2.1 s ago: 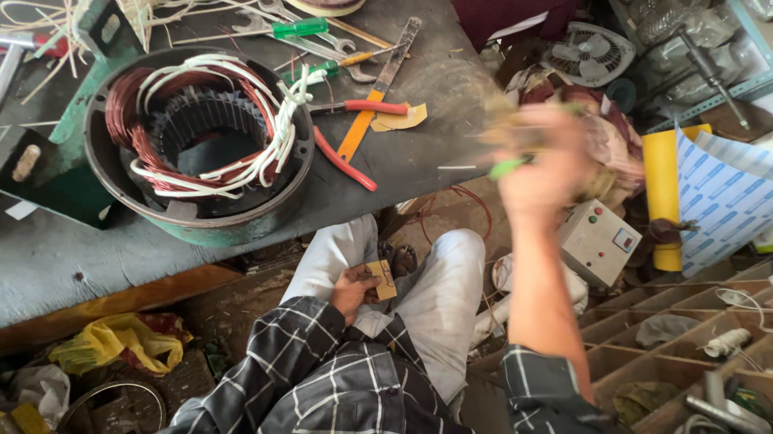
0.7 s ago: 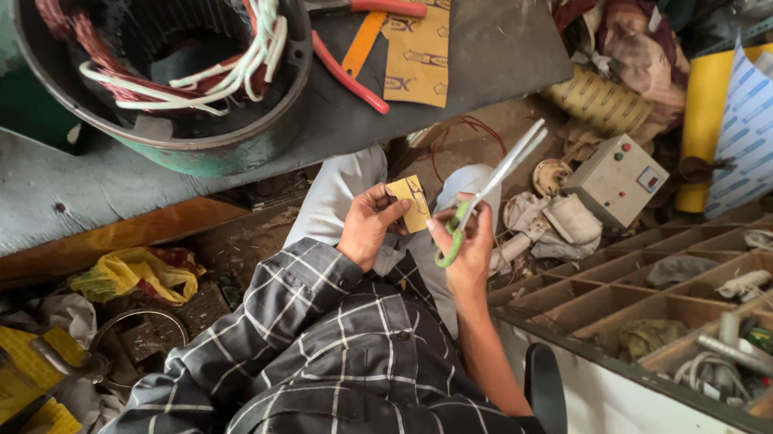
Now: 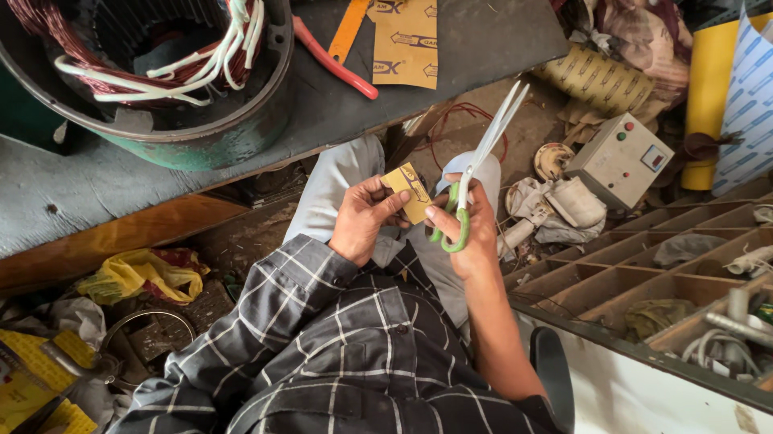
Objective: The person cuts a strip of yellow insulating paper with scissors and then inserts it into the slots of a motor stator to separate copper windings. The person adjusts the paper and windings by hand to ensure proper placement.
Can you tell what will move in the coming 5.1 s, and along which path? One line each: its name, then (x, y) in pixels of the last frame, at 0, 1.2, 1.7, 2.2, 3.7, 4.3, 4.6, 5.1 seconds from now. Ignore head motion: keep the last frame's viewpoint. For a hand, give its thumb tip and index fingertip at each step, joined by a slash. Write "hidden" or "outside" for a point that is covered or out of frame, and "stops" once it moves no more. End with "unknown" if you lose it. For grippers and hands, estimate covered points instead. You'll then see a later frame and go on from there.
green-handled scissors: (469, 176) (474, 175) (434, 235) (433, 232) (445, 233) (453, 235) stops
small yellow insulating paper piece: (408, 193) (411, 198) (401, 186) (399, 188) (405, 195) (412, 206) (414, 208) (416, 214)
left hand: (404, 195)/(408, 189) (414, 207)/(423, 206) (403, 192)/(410, 197) (407, 194)/(413, 201) (410, 200)/(418, 204) (415, 211)/(422, 213) (418, 214)/(424, 217) (421, 220)/(426, 225)
right hand: (429, 212)/(447, 180) (437, 216)/(452, 180) (422, 288)/(422, 251) (417, 281)/(420, 245) (444, 271)/(437, 247) (462, 266)/(451, 242) stops

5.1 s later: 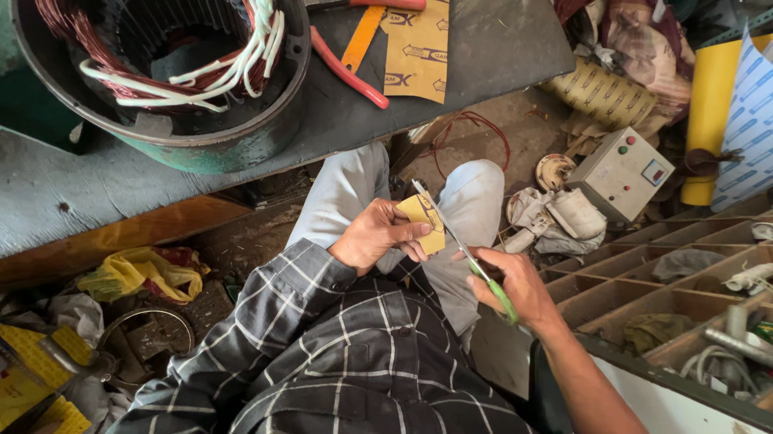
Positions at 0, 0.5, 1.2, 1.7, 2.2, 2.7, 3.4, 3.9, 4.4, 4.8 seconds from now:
green-handled scissors: (463, 248) (451, 243) (463, 251) (493, 211) (490, 150) hidden hidden (563, 158) (562, 154) (556, 153)
small yellow insulating paper piece: (423, 223) (423, 222) (428, 238) (426, 239) (425, 226) (448, 145) (462, 82) (466, 103) (461, 110) (457, 108)
left hand: (427, 229)/(432, 234) (425, 228)/(431, 234) (429, 244)/(433, 248) (428, 245)/(432, 248) (426, 236)/(431, 237) (449, 160)/(439, 169) (449, 82)/(462, 88) (456, 101)/(457, 118) (456, 108)/(460, 122) (452, 108)/(457, 119)
right hand: (470, 280)/(458, 256) (458, 278)/(444, 258) (474, 279)/(468, 254) (465, 251)/(473, 204) (433, 213)/(437, 164) (485, 162)/(504, 88) (492, 150)/(524, 87) (497, 260)/(491, 205) (490, 251)/(488, 201) (493, 240)/(487, 197)

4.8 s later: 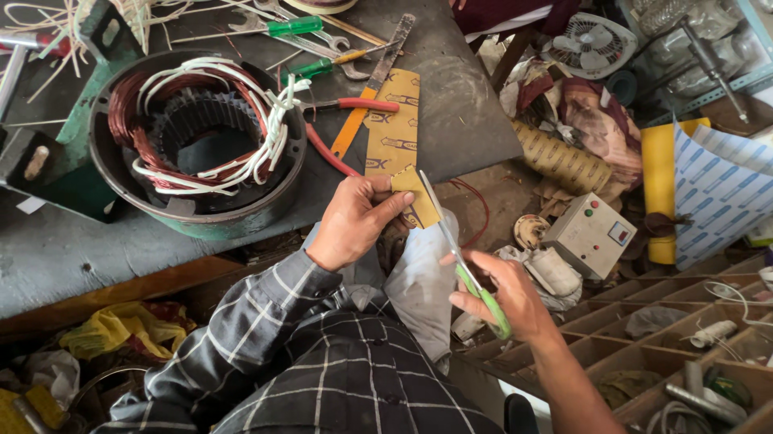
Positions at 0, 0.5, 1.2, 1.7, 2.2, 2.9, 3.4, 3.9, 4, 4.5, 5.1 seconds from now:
green-handled scissors: (455, 248) (461, 228) (387, 88) (411, 81) stops
small yellow insulating paper piece: (417, 197) (403, 192) (374, 144) (384, 128) (433, 118) (405, 141) (399, 129) (385, 102) (384, 99) (387, 116) (389, 108)
long printed yellow paper strip: (394, 125) (394, 125) (394, 125) (394, 125) (389, 118) (378, 74) (378, 85) (370, 51) (355, 41) (385, 64) (363, 19)
left hand: (412, 197)/(417, 204) (400, 191)/(408, 193) (373, 145)/(381, 129) (367, 155)/(350, 110) (367, 163)/(378, 136) (349, 62)/(352, 54) (353, 88)/(351, 60) (349, 86)/(334, 32) (353, 87)/(324, 27) (368, 104)/(373, 70) (380, 56)/(382, 47)
right hand: (450, 299)/(446, 263) (447, 265)/(451, 233) (414, 126)/(402, 80) (390, 133)/(386, 98) (436, 123)/(451, 86) (412, 132)/(411, 118) (397, 109)/(407, 106) (395, 110)/(394, 102) stops

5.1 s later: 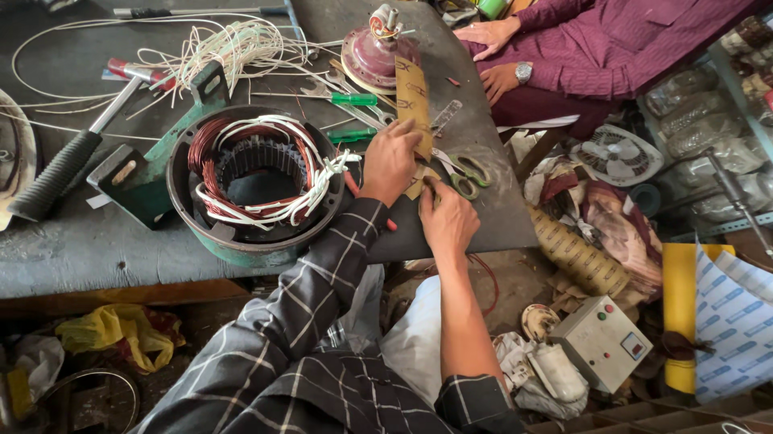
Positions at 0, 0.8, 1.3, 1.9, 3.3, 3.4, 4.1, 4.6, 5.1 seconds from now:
small yellow insulating paper piece: (420, 182) (420, 179) (419, 181) (427, 190) (443, 168) (437, 159) (336, 128) (300, 127) (286, 120)
long printed yellow paper strip: (413, 106) (420, 113) (437, 116) (409, 116) (401, 115) stops
left hand: (421, 139)/(424, 133) (416, 138)/(413, 138) (425, 131)/(427, 129) (421, 158)/(422, 114) (182, 56)/(235, 71) (184, 54)/(242, 76) (175, 48)/(241, 68) stops
right hand: (426, 188)/(428, 177) (425, 184)/(428, 176) (425, 185)/(427, 176) (429, 184)/(432, 170) (450, 174)/(464, 163) (446, 170)/(457, 164) (347, 126)/(351, 110) (305, 116)/(305, 92) (286, 117)/(283, 92)

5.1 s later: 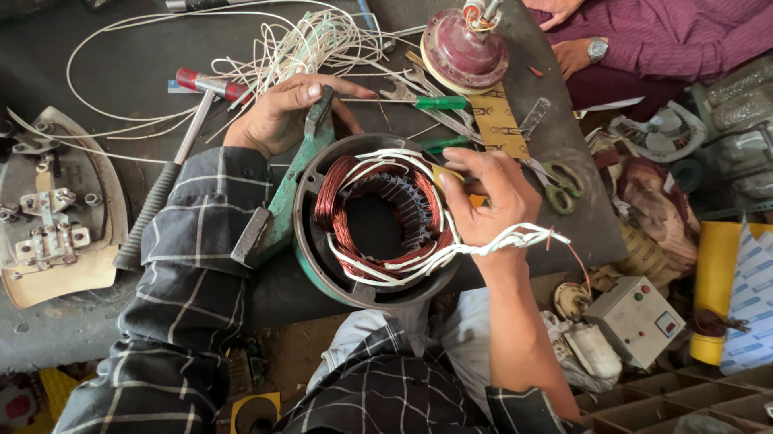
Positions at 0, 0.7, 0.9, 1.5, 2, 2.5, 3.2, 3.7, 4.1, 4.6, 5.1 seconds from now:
small yellow insulating paper piece: (451, 178) (416, 162) (409, 158) (414, 161) (443, 181) (441, 180) (433, 174) (439, 177) (435, 170) (412, 162) (430, 170)
left hand: (315, 92)/(366, 97) (314, 92)/(367, 93) (317, 93)/(363, 87) (330, 109)/(366, 85) (329, 110)/(366, 85) (329, 110)/(368, 84) (389, 164)/(392, 112) (399, 164)/(379, 123) (400, 160)/(361, 122) stops
right hand: (445, 172)/(453, 149) (413, 163)/(417, 144) (408, 160)/(416, 149) (421, 164)/(421, 146) (445, 180)/(452, 162) (441, 179)/(450, 160) (434, 176)/(440, 164) (441, 179)/(445, 168) (439, 170)/(445, 157) (422, 164)/(427, 151) (432, 173)/(437, 158)

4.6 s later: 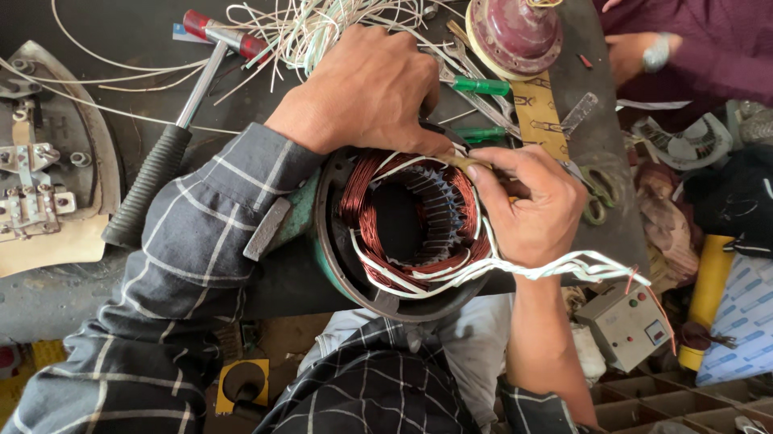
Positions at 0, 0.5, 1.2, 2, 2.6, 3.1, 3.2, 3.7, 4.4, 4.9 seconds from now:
small yellow insulating paper piece: (460, 163) (480, 174) (508, 187) (494, 185) (489, 175) (481, 168) (483, 167) (472, 163) (465, 154) (457, 155)
left hand: (444, 153)/(409, 105) (444, 155)/(409, 106) (443, 155)/(407, 108) (452, 159)/(423, 110) (454, 152)/(428, 105) (455, 150)/(426, 105) (454, 149)/(425, 107) (454, 156)/(425, 108) (442, 145)/(443, 106) (437, 162)/(446, 100)
right hand: (472, 167)/(481, 152) (483, 178)/(491, 161) (510, 186)/(524, 171) (493, 188)/(506, 174) (490, 180)/(502, 164) (490, 174)/(502, 163) (491, 174)/(501, 162) (490, 168)/(497, 162) (473, 162)/(489, 166) (460, 161)/(480, 163)

